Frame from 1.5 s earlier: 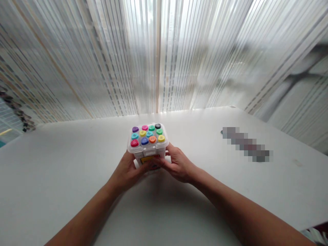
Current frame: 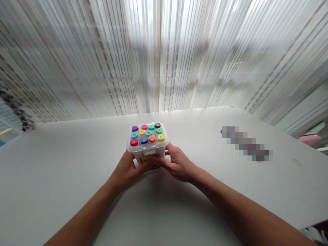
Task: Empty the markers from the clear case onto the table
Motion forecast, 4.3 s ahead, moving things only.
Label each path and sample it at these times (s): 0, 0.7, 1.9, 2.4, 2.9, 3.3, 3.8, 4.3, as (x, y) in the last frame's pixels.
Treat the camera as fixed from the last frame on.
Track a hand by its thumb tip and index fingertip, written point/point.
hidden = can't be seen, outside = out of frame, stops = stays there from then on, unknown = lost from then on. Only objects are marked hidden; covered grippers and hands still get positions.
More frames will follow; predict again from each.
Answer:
right hand: (152, 159)/(150, 141) (151, 159)/(150, 142) (151, 160)/(151, 145) (152, 160)/(151, 145) stops

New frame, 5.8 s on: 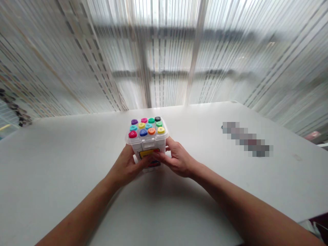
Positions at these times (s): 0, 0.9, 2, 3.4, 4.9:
clear plastic marker case: (149, 147) (148, 147) (148, 147) (157, 146) (142, 143)
bunch of white markers with colored caps: (147, 131) (146, 131) (147, 131) (155, 130) (167, 139)
left hand: (155, 153)/(156, 142) (154, 153)/(157, 142) (156, 153)/(158, 143) (161, 163)/(154, 140) (137, 137)/(122, 115)
right hand: (151, 154)/(151, 141) (151, 154)/(151, 142) (151, 153)/(151, 143) (164, 139)/(164, 121) (178, 128)/(174, 134)

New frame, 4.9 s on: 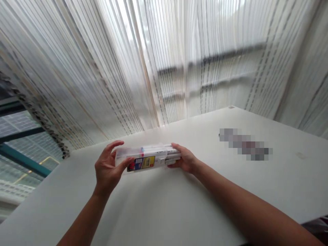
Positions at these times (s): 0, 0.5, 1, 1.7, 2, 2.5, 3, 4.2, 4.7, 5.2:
clear plastic marker case: (141, 161) (138, 174) (130, 178) (95, 182) (97, 170) (104, 165) stops
bunch of white markers with colored caps: (160, 154) (165, 159) (170, 163) (168, 155) (166, 150) (175, 153) (177, 160) (173, 168) stops
left hand: (134, 157)/(123, 143) (124, 172)/(118, 162) (127, 182)/(125, 167) (93, 176)/(91, 168) (95, 168)/(96, 161) (104, 179)/(98, 169) (163, 153)/(162, 146) (175, 200)/(179, 192) unknown
right hand: (171, 144)/(168, 149) (174, 143)/(172, 147) (156, 165)/(158, 151) (155, 175)/(150, 145) (150, 163)/(150, 141) (146, 151)/(155, 140) (192, 148)/(194, 143) (172, 142)/(164, 135) (177, 133)/(178, 133) (188, 147)/(188, 146)

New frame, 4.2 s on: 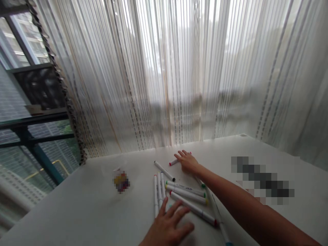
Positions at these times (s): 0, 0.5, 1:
right hand: (183, 164)/(175, 156) (190, 156)/(190, 156) (201, 172)/(200, 171)

